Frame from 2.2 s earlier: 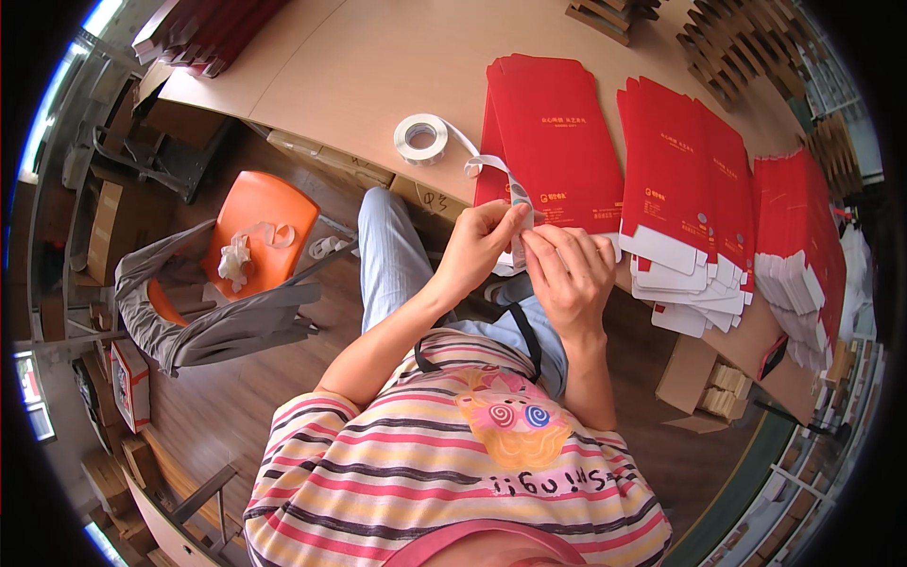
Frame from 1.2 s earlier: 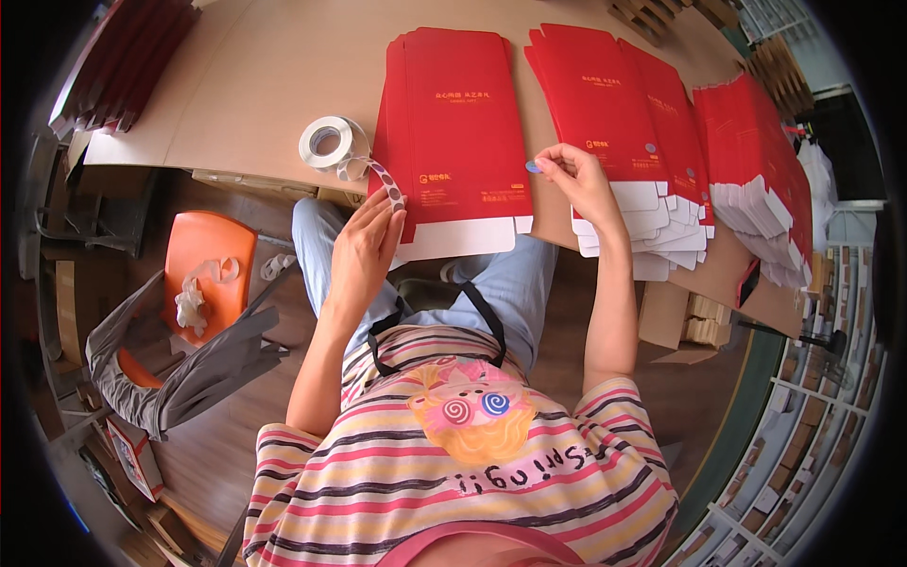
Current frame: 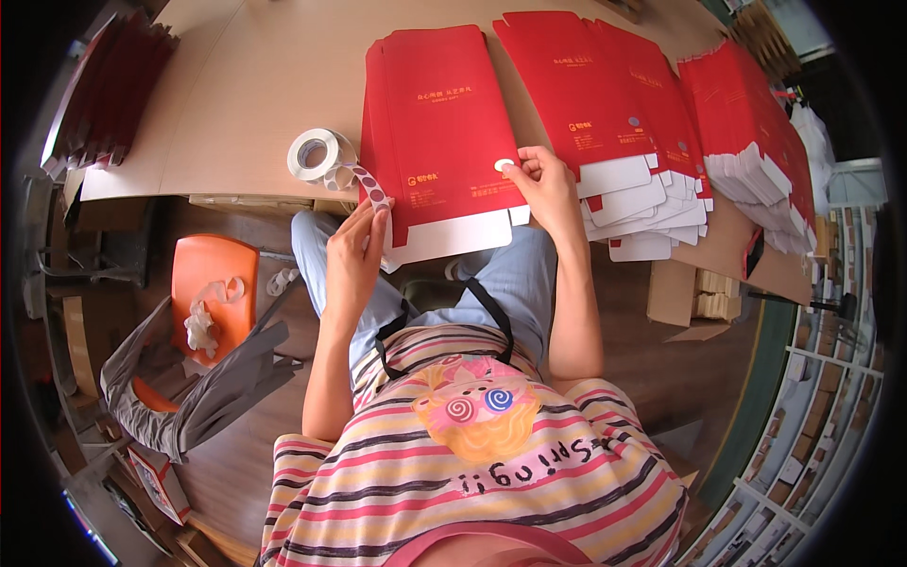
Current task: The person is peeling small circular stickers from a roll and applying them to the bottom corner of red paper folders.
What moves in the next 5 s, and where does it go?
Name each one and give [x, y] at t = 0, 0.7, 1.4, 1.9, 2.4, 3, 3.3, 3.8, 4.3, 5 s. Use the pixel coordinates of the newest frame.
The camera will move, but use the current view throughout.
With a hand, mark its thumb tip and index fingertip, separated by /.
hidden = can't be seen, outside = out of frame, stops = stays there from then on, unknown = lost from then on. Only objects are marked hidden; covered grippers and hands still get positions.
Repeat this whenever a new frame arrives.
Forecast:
red paper folder: [446, 136] [572, 109] [572, 109] [572, 109] [572, 109] [572, 109] [572, 109] [572, 109] [572, 109] hidden
red paper folder: hidden [435, 129] [435, 129] [435, 129] [435, 129] [435, 129] [435, 129] [435, 129] [435, 129] [579, 111]
round holographic sticker: [505, 164] [624, 156] [624, 156] [624, 156] [624, 156] [624, 156] [624, 156] [624, 156] [624, 156] hidden
round holographic sticker: hidden hidden hidden hidden hidden [516, 145] [490, 168] [486, 171] [494, 164] [641, 134]
left hand: [381, 212]/[387, 204] [389, 176]/[431, 168] [400, 160]/[433, 160] [415, 187]/[447, 199] [418, 186]/[447, 211] [410, 191]/[429, 195] [418, 204]/[428, 204] [416, 206]/[426, 207] [429, 207]/[439, 206] [414, 177]/[457, 200]
right hand: [503, 165]/[521, 158] [444, 230]/[438, 215] [442, 219]/[447, 179] [455, 213]/[456, 193] [450, 217]/[443, 207] [526, 143]/[523, 143] [496, 160]/[497, 161] [489, 167]/[498, 165] [493, 165]/[514, 156] [653, 117]/[667, 97]

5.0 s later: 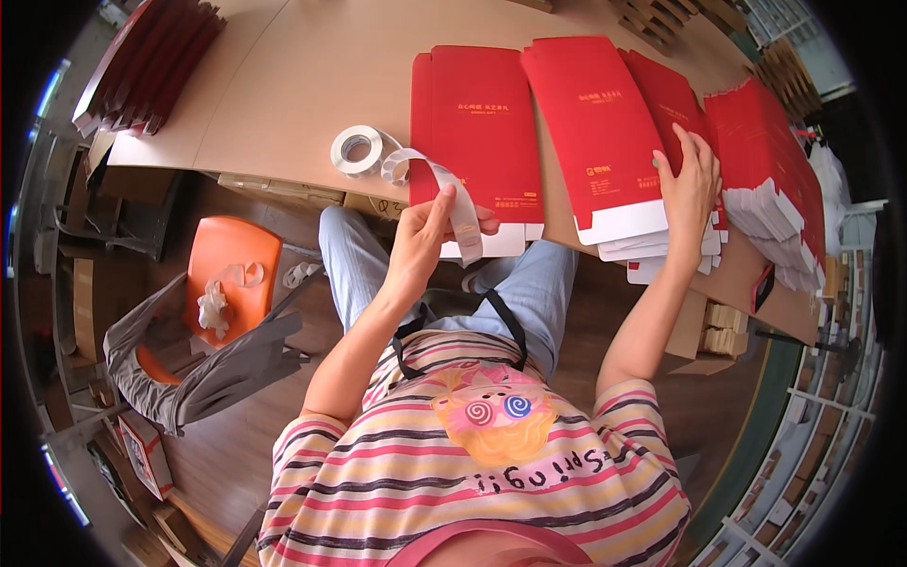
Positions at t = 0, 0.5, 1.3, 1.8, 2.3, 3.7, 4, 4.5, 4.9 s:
round holographic sticker: hidden hidden [526, 181] [522, 185] [523, 184] [648, 167] stops
round holographic sticker: hidden hidden hidden hidden hidden hidden hidden [535, 172] [519, 184]
left hand: [447, 185]/[484, 211] [464, 181]/[494, 200] [454, 201]/[462, 208] [450, 200]/[459, 208] [450, 200]/[462, 210] [452, 175]/[472, 190] [450, 171]/[473, 190] [443, 185]/[448, 202] [431, 189]/[441, 203]
right hand: [670, 146]/[683, 128] [495, 227]/[490, 216] [533, 171]/[535, 174] [525, 179]/[527, 181] [534, 180]/[550, 169] [482, 225]/[478, 214] [484, 233]/[478, 224] [544, 168]/[540, 168] [524, 178]/[528, 180]

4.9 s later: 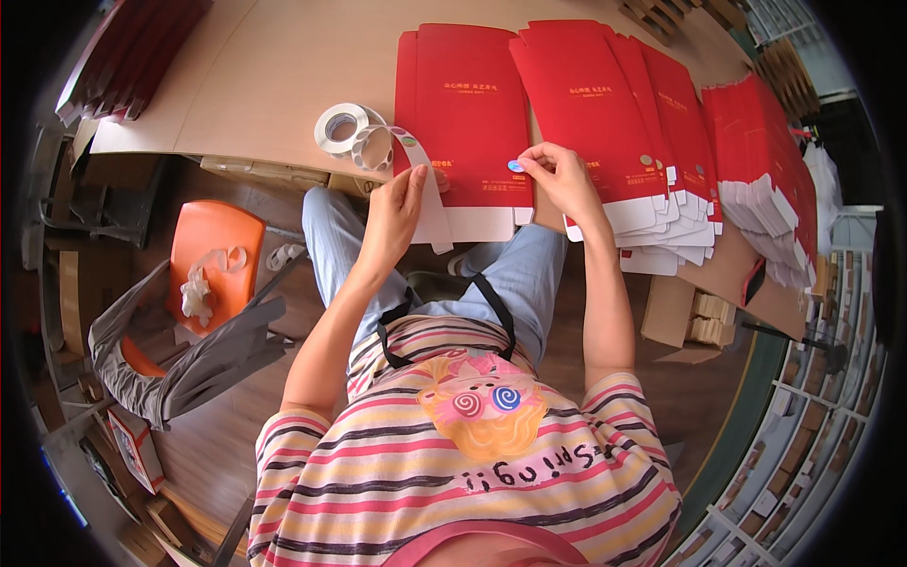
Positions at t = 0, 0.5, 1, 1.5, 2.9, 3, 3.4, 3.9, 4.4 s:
red paper folder: [469, 128] [469, 128] [473, 123] [496, 106] [676, 138] stops
round holographic sticker: [516, 166] [514, 167] [519, 164] [542, 145] hidden hidden hidden hidden hidden
round holographic sticker: hidden hidden hidden hidden hidden hidden hidden [536, 156] [518, 164]
left hand: [424, 167]/[434, 182] [419, 164]/[436, 179] [415, 170]/[437, 180] [394, 173]/[404, 182] [418, 210]/[436, 225] [421, 209]/[437, 226] [415, 196]/[428, 221] [418, 198]/[434, 203] [422, 200]/[434, 200]
right hand: [522, 159]/[525, 162] [521, 161]/[537, 154] [508, 173]/[538, 164] [542, 144]/[556, 135] [443, 222]/[441, 205] [444, 221]/[441, 205] [448, 219]/[442, 210] [544, 154]/[542, 155] [526, 161]/[527, 161]

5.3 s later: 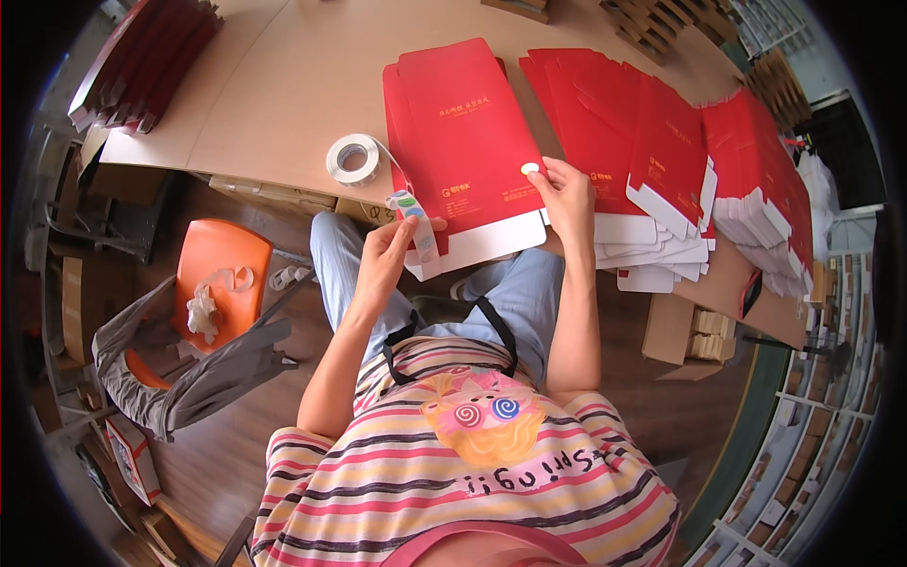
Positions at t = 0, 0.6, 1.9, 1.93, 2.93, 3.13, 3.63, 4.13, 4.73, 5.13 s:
red paper folder: [468, 147] [609, 144] [609, 144] [609, 144] [609, 144] [609, 144] [609, 144] [609, 144] [609, 144] hidden
red paper folder: hidden [478, 148] [478, 148] [478, 148] [478, 148] [478, 148] [478, 148] [478, 148] [468, 150] [611, 140]
round holographic sticker: [530, 169] hidden [658, 186] [658, 186] [658, 186] [658, 186] [658, 186] [658, 186] [658, 186] hidden
round holographic sticker: hidden hidden hidden hidden [538, 175] [536, 173] [532, 178] [533, 179] [516, 178] [655, 186]
left hand: [416, 218]/[437, 226] [407, 205]/[442, 221] [430, 215]/[430, 235] [430, 215]/[430, 235] [366, 203]/[390, 210] [425, 218]/[430, 219] [426, 219]/[430, 221] [419, 208]/[435, 215] [418, 212]/[431, 219] [411, 193]/[443, 199]
right hand: [526, 172]/[537, 167] [584, 177]/[589, 161] [450, 238]/[451, 231] [451, 235]/[453, 228] [545, 169]/[547, 172] [541, 166]/[544, 170] [537, 171]/[539, 174] [530, 176]/[553, 161] [496, 181]/[539, 158] [661, 158]/[686, 135]

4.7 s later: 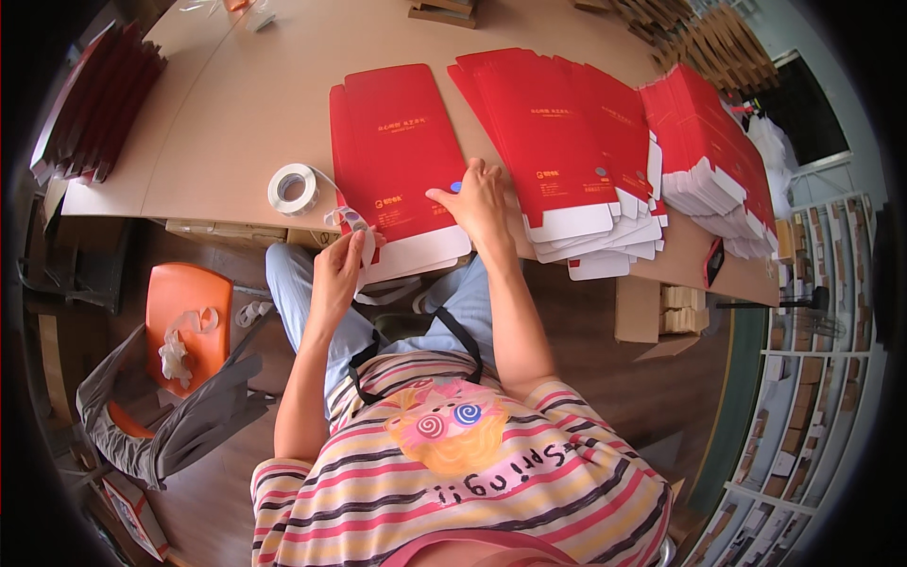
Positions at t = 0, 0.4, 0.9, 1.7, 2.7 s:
red paper folder: [405, 164] [545, 134] [558, 140] stops
round holographic sticker: [456, 186] [596, 173] [586, 182] stops
left hand: [362, 232]/[376, 237] [351, 214]/[384, 216] [352, 209]/[384, 214] [225, 217]/[257, 213] [379, 229]/[377, 197]
right hand: [437, 191]/[477, 162] [599, 144]/[621, 117] [397, 249]/[385, 238] [466, 189]/[468, 190] [455, 188]/[464, 177]

